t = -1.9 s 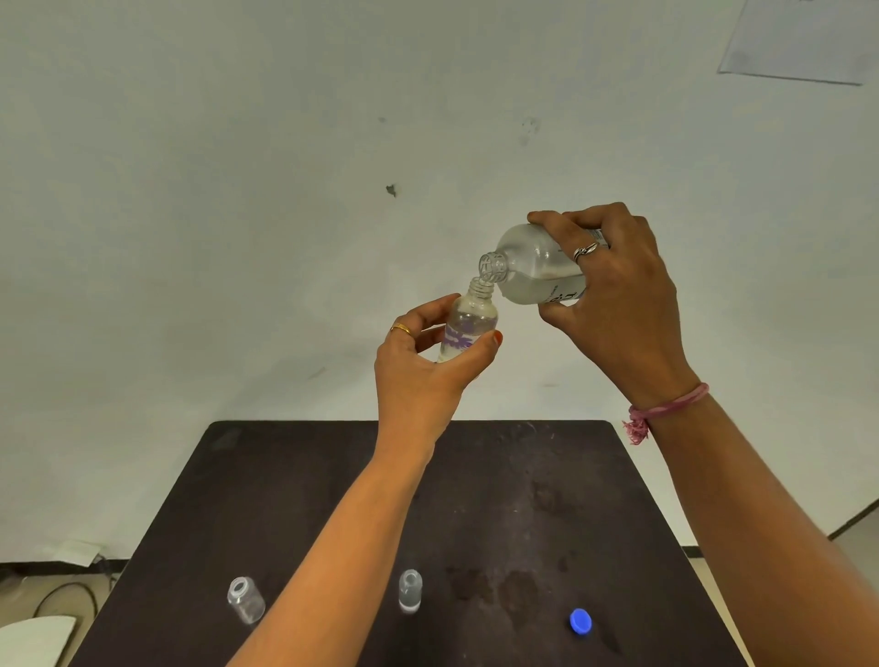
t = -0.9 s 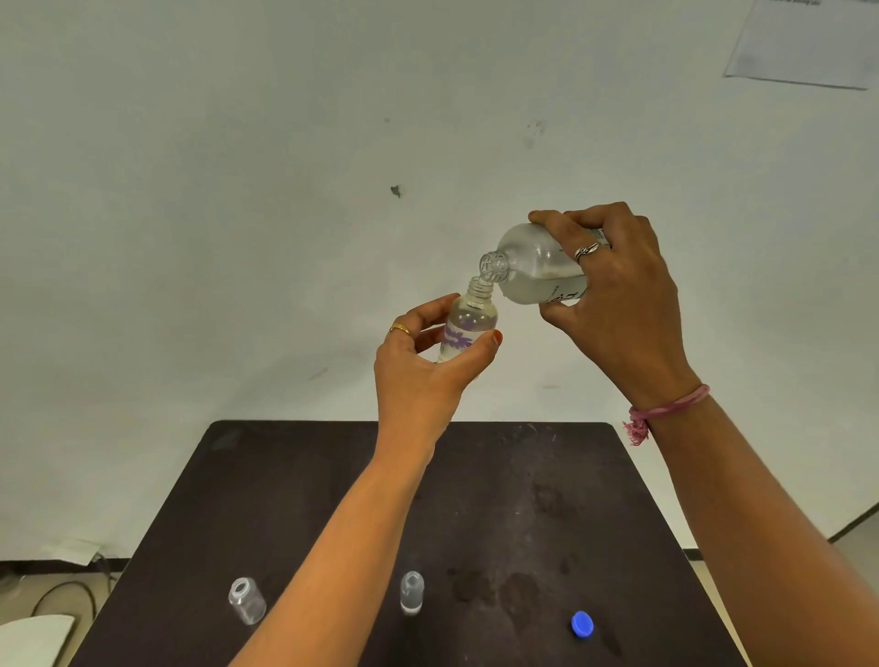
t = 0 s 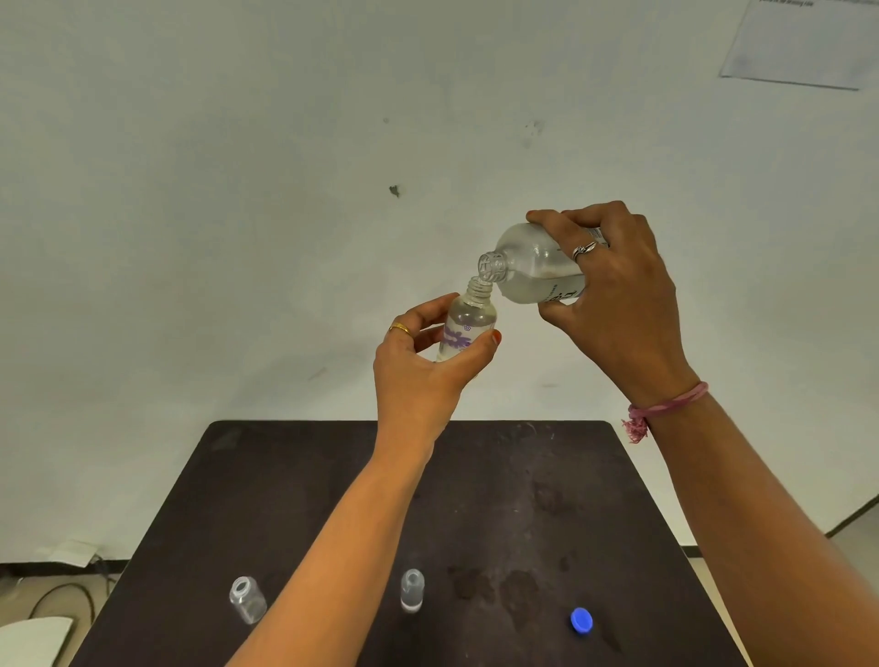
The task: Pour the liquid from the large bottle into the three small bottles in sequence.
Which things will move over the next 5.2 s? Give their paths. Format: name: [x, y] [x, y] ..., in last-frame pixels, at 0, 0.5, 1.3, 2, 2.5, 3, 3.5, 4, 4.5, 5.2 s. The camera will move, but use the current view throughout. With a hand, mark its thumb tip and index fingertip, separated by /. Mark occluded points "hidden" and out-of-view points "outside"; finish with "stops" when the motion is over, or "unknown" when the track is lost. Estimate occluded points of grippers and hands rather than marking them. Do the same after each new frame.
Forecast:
large clear bottle with blue label: [544, 261] [543, 261] [542, 262] [538, 262] [530, 264] [510, 281] [468, 344] [420, 393] [411, 446] [416, 485]
small clear bottle with purple print: [468, 322] [466, 322] [464, 322] [461, 322] [453, 322] [430, 322] [389, 348] [339, 436] [318, 529] [314, 595]
left hand: [493, 326]/[452, 291] [491, 327]/[451, 293] [489, 327]/[447, 292] [487, 328]/[445, 293] [478, 327]/[436, 292] [452, 327]/[415, 294] [406, 356]/[372, 322] [355, 445]/[324, 410] [328, 541]/[307, 509] [317, 609]/[300, 576]
right hand: [546, 294]/[543, 214] [547, 294]/[543, 213] [544, 294]/[540, 213] [541, 295]/[537, 213] [531, 298]/[532, 216] [503, 319]/[512, 238] [442, 360]/[469, 297] [392, 407]/[427, 354] [382, 455]/[421, 410] [389, 494]/[430, 449]

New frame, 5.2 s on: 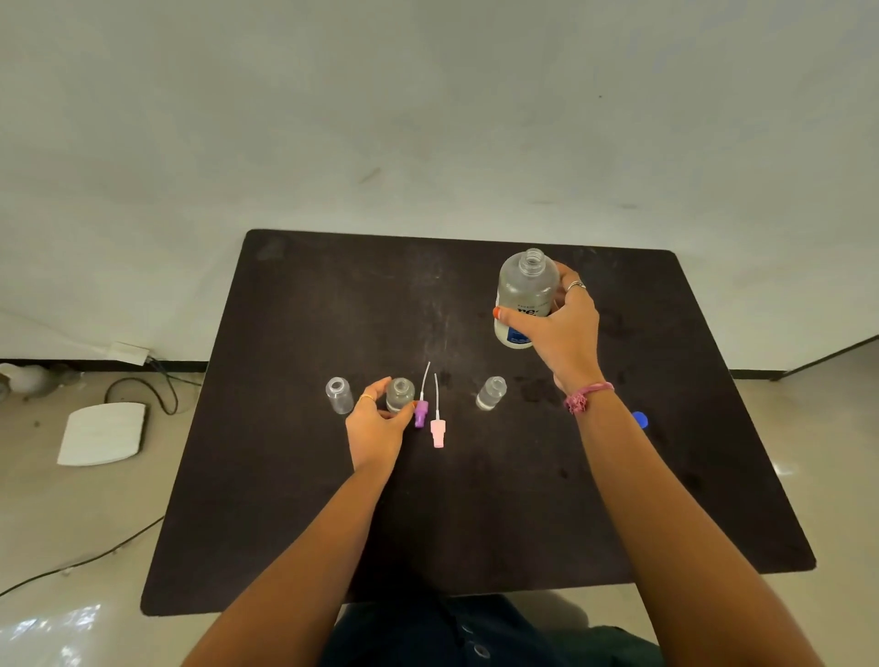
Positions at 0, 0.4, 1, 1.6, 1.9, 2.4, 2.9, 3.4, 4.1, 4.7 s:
large clear bottle with blue label: [525, 300] [519, 298] [510, 298] [526, 298] [551, 282] [645, 196] [800, 20] outside outside outside
small plain clear bottle: [339, 395] [339, 395] [339, 395] [337, 375] [375, 316] [546, 178] [691, 57] [766, 17] outside outside
left hand: [410, 406]/[388, 379] [409, 410]/[378, 377] [359, 402]/[320, 362] [356, 381]/[336, 363] [392, 321]/[370, 300] [559, 201]/[522, 168] [696, 91]/[648, 50] [767, 52]/[715, 8] [814, 35]/outside [820, 27]/outside
right hand: [496, 307]/[540, 264] [492, 306]/[535, 264] [483, 306]/[525, 265] [500, 305]/[543, 262] [522, 291]/[560, 240] [609, 221]/[656, 129] [746, 89]/outside [813, 38]/outside outside outside

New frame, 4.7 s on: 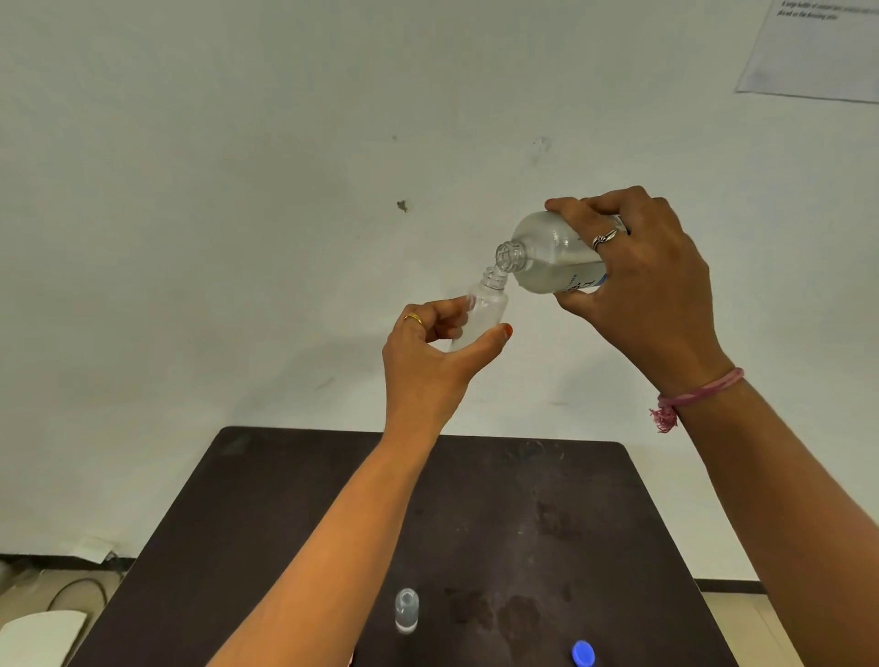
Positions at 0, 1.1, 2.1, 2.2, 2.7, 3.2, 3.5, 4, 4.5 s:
large clear bottle with blue label: [559, 252] [552, 248] [549, 250] [549, 250] [549, 248] [546, 248] stops
small plain clear bottle: [482, 309] [476, 307] [474, 308] [474, 308] [473, 309] [467, 309] [464, 311] stops
right hand: [566, 280]/[560, 204] [559, 277]/[555, 200] [558, 278]/[552, 199] [557, 279]/[550, 201] [555, 277]/[550, 198] [557, 277]/[547, 197] [554, 279]/[543, 200] stops

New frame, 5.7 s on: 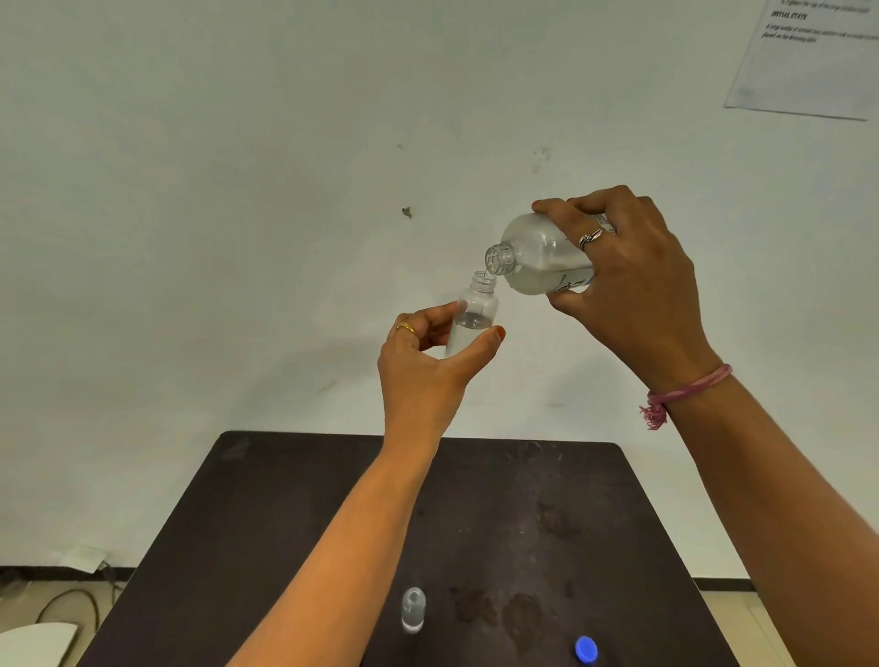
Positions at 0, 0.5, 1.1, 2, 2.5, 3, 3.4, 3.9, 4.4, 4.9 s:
right hand: [556, 281]/[550, 205] [554, 282]/[547, 207] [550, 283]/[542, 209] [548, 282]/[540, 210] [548, 281]/[538, 209] stops

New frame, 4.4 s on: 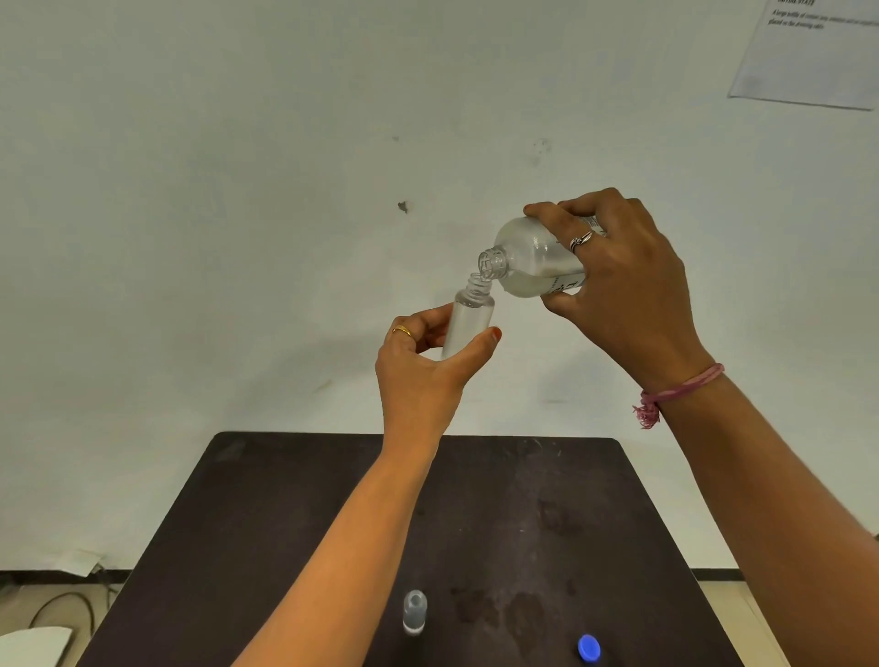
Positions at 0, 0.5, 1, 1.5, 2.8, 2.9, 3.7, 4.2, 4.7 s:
large clear bottle with blue label: [540, 256] [539, 257] [533, 263] [492, 286] [330, 446] [330, 463] [352, 550] [371, 552] [399, 547]
small plain clear bottle: [468, 316] [467, 318] [462, 320] [423, 324] [225, 487] [223, 512] [239, 599] [246, 607] [239, 610]
left hand: [496, 325]/[454, 305] [497, 325]/[454, 305] [490, 326]/[447, 305] [450, 329]/[407, 309] [248, 497]/[226, 467] [246, 520]/[227, 491] [252, 612]/[238, 586] [258, 622]/[244, 595] [252, 610]/[215, 575]
right hand: [551, 282]/[541, 207] [549, 284]/[539, 210] [543, 297]/[537, 217] [475, 327]/[492, 242] [300, 466]/[342, 407] [300, 482]/[342, 426] [325, 568]/[365, 510] [344, 571]/[384, 513] [373, 566]/[409, 509]

